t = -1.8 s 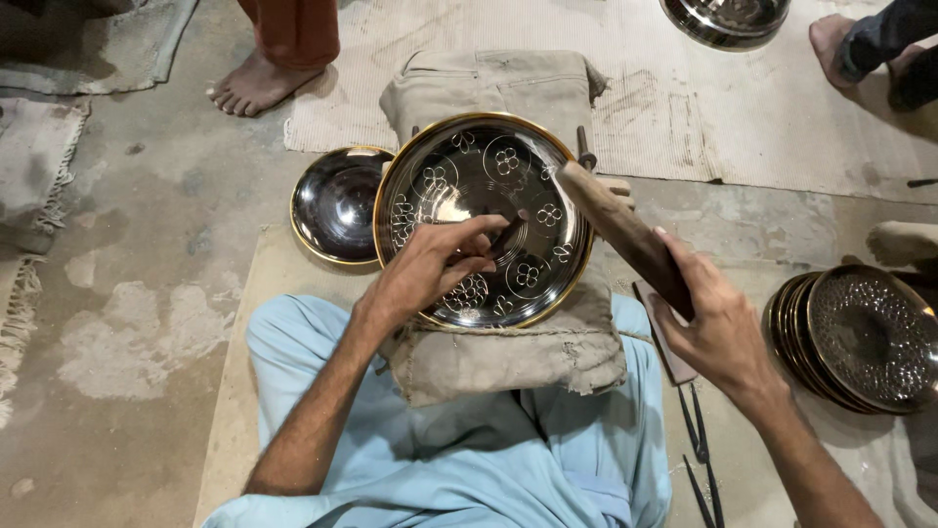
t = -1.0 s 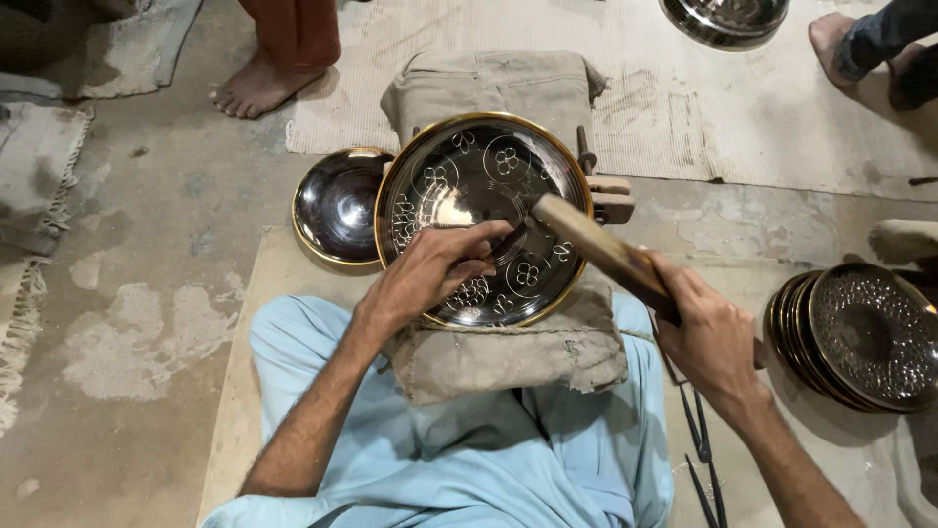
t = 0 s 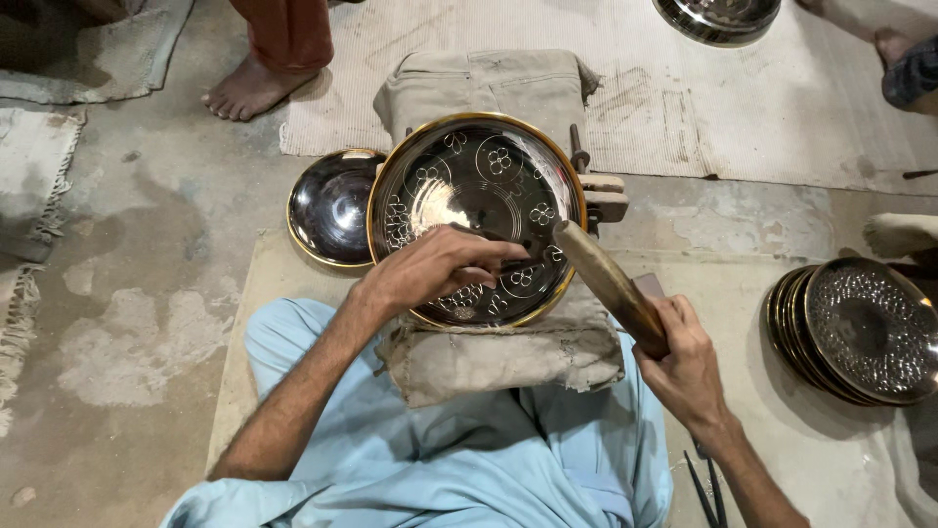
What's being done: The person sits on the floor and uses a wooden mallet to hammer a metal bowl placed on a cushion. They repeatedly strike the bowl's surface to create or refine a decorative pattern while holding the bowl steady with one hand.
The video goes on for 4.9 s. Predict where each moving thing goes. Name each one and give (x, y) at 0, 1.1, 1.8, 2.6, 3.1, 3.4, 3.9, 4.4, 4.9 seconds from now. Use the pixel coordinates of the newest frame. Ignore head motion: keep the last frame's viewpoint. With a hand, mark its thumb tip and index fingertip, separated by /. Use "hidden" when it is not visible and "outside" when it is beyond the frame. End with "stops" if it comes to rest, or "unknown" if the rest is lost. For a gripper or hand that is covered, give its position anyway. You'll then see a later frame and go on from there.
wooden mallet stick: (627, 305) (625, 288) (627, 290) (646, 300) (633, 288) (630, 292) (622, 246) (592, 202) (604, 196)
small dark metal chisel: (509, 264) (505, 252) (502, 254) (505, 252) (507, 256) (503, 250) (458, 246) (449, 243) (432, 250)
left hand: (491, 285)/(530, 250) (493, 280)/(512, 231) (491, 282)/(513, 235) (489, 280)/(513, 236) (490, 283)/(515, 237) (488, 273)/(512, 229) (466, 280)/(452, 229) (461, 274)/(444, 230) (458, 273)/(428, 244)
right hand: (641, 344)/(642, 292) (654, 328)/(644, 282) (655, 327)/(641, 277) (658, 328)/(662, 286) (654, 326)/(648, 281) (656, 322)/(650, 282) (638, 292)/(635, 227) (618, 224)/(579, 194) (600, 199)/(542, 180)

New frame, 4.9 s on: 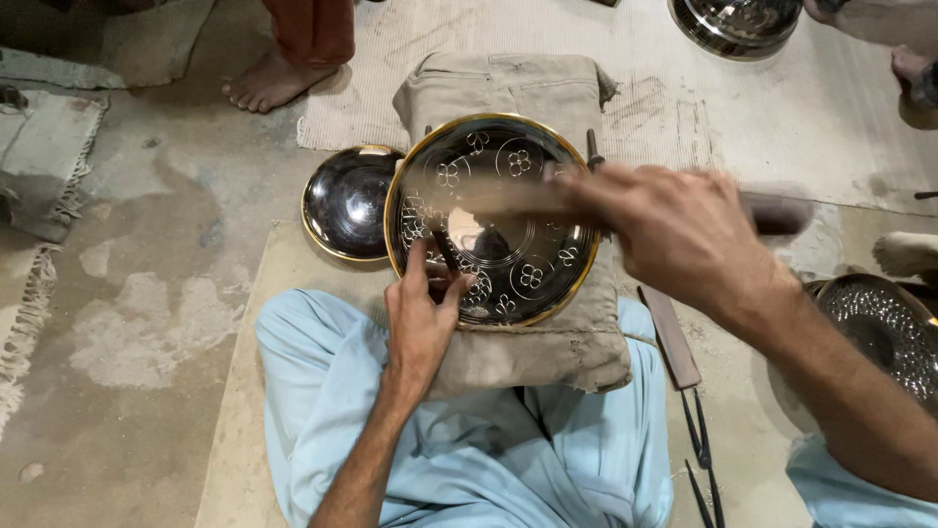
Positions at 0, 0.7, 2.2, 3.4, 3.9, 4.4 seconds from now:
wooden mallet stick: (623, 204) (589, 193) (635, 218) (631, 298) (638, 333) (615, 266)
small dark metal chisel: (444, 249) (457, 246) (470, 245) (500, 261) (499, 264) (480, 248)
left hand: (470, 274)/(441, 243) (475, 275)/(452, 236) (473, 276)/(467, 230) (480, 287)/(508, 243) (485, 291)/(511, 250) (474, 279)/(487, 233)
right hand: (618, 207)/(560, 185) (621, 217)/(575, 160) (647, 235)/(595, 188) (638, 358)/(646, 302) (623, 375)/(644, 316) (623, 325)/(623, 250)

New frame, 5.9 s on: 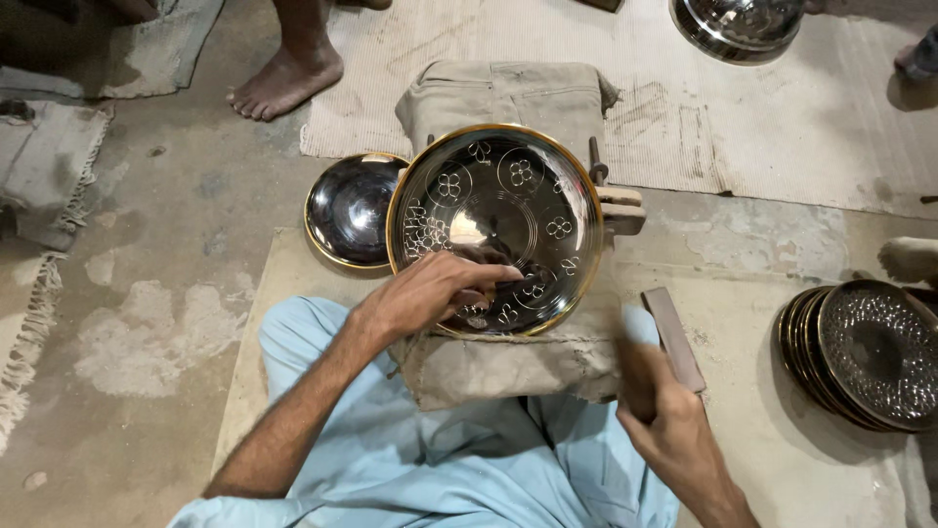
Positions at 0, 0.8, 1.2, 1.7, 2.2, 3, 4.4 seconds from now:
wooden mallet stick: (633, 359) (608, 339) (631, 343) (699, 380) (663, 293) (519, 324) (701, 334)
small dark metal chisel: (507, 285) (498, 269) (480, 236) (462, 228) (449, 224) (407, 222) (561, 278)
gold-rimmed metal bowl with engraved flowers: (494, 232) (494, 232) (494, 232) (494, 232) (494, 232) (500, 218) (502, 210)
left hand: (479, 301)/(518, 271) (486, 297)/(509, 253) (470, 266)/(479, 215) (471, 251)/(463, 203) (464, 254)/(444, 204) (427, 253)/(410, 203) (531, 299)/(570, 267)
right hand: (619, 403)/(637, 344) (622, 405)/(626, 345) (639, 398)/(658, 343) (625, 409)/(641, 402) (630, 323)/(652, 296) (549, 369)/(548, 332) (666, 366)/(704, 350)

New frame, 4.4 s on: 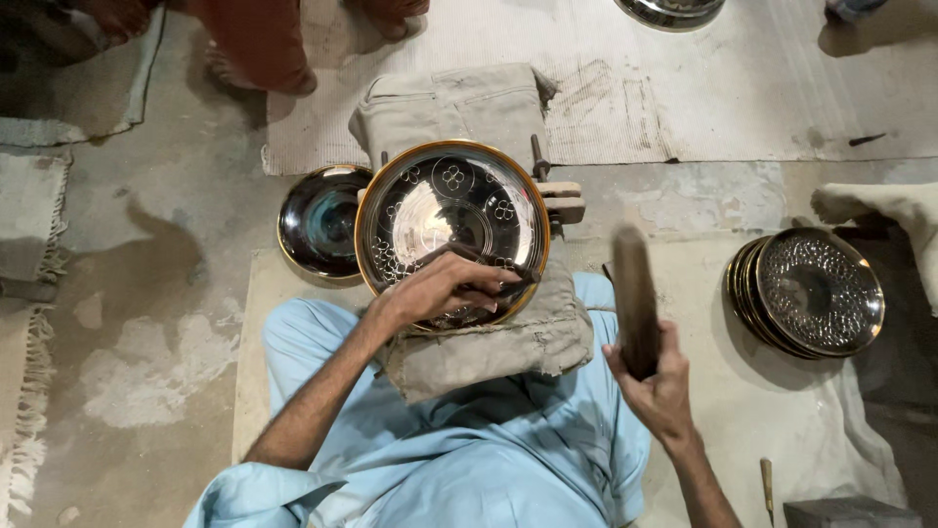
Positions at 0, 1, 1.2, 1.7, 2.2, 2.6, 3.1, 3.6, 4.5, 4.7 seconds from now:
wooden mallet stick: (636, 315) (618, 349) (635, 337) (636, 324) (589, 262) (587, 225) (583, 236) (629, 279) (608, 319) (602, 324)
small dark metal chisel: (513, 285) (521, 310) (515, 298) (503, 288) (448, 262) (446, 265) (464, 262) (484, 278) (504, 275) (509, 283)
left hand: (491, 306)/(519, 275) (495, 321)/(526, 297) (490, 315)/(523, 284) (479, 309)/(511, 272) (472, 291)/(454, 252) (470, 290)/(454, 255) (475, 296)/(468, 257) (486, 304)/(495, 263) (485, 303)/(513, 265) (491, 305)/(525, 274)
right hand: (611, 347)/(640, 329) (624, 380)/(634, 338) (623, 369)/(643, 325) (628, 356)/(634, 310) (616, 307)/(606, 243) (612, 236)/(560, 205) (610, 265)/(588, 212) (628, 313)/(635, 249) (619, 362)/(620, 307) (621, 368)/(617, 310)

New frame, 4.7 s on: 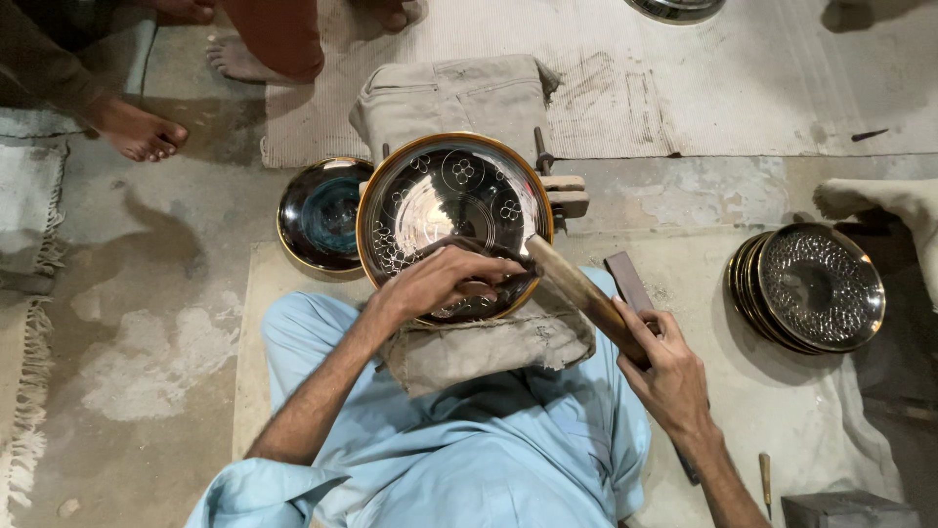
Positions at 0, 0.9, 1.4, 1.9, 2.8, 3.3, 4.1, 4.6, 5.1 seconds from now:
wooden mallet stick: (604, 315) (637, 290) (630, 264) (587, 246) (561, 196) (570, 199) (594, 242) (604, 271) (609, 287)
small dark metal chisel: (511, 273) (499, 268) (487, 263) (445, 254) (438, 253) (463, 247) (477, 250) (485, 261) (491, 261)
left hand: (493, 295)/(528, 264) (489, 291)/(510, 253) (487, 286)/(497, 245) (466, 272)/(443, 239) (470, 273)/(446, 236) (475, 276)/(458, 234) (479, 277)/(474, 233) (484, 284)/(494, 239) (487, 287)/(498, 244)
right hand: (622, 359)/(619, 302) (630, 322)/(655, 266) (631, 305)/(647, 247) (614, 267)/(599, 219) (577, 205)/(535, 172) (607, 247)/(587, 180) (619, 265)/(599, 215) (629, 307)/(625, 251) (623, 322)/(611, 262)

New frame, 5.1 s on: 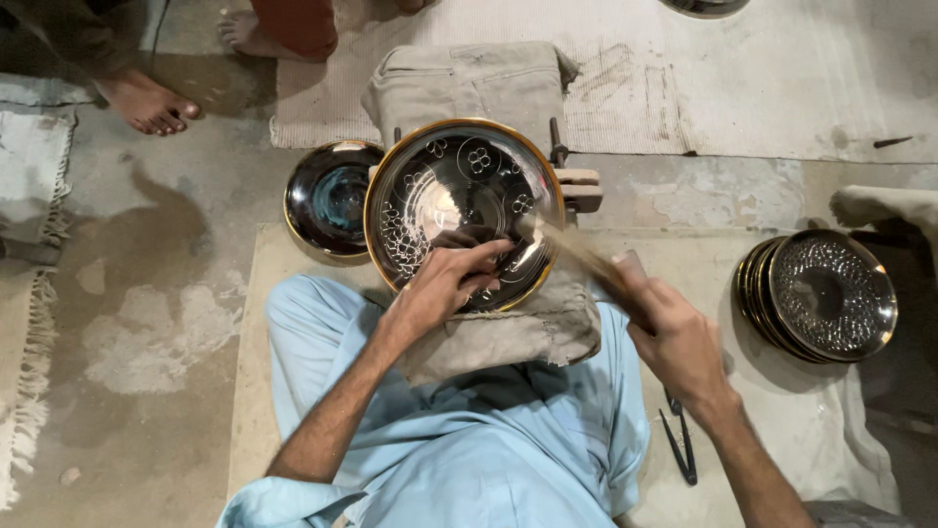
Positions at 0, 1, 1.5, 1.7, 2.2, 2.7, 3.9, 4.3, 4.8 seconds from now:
wooden mallet stick: (619, 289) (609, 326) (608, 316) (612, 291) (586, 221) (585, 198) (540, 180) (602, 210) (617, 264)
small dark metal chisel: (501, 258) (523, 288) (504, 275) (460, 247) (450, 247) (444, 253) (450, 249) (470, 248) (492, 254)
left hand: (496, 284)/(509, 241) (492, 295)/(524, 271) (476, 295)/(515, 258) (469, 277)/(456, 230) (465, 272)/(442, 234) (466, 273)/(438, 238) (473, 271)/(446, 241) (480, 276)/(467, 235) (491, 283)/(499, 242)
right hand: (631, 324)/(623, 263) (618, 359)/(622, 310) (622, 347)/(623, 293) (621, 330)/(626, 273) (601, 245)/(571, 191) (584, 199)/(523, 179) (561, 201)/(525, 148) (610, 216)/(558, 185) (631, 291)/(623, 238)

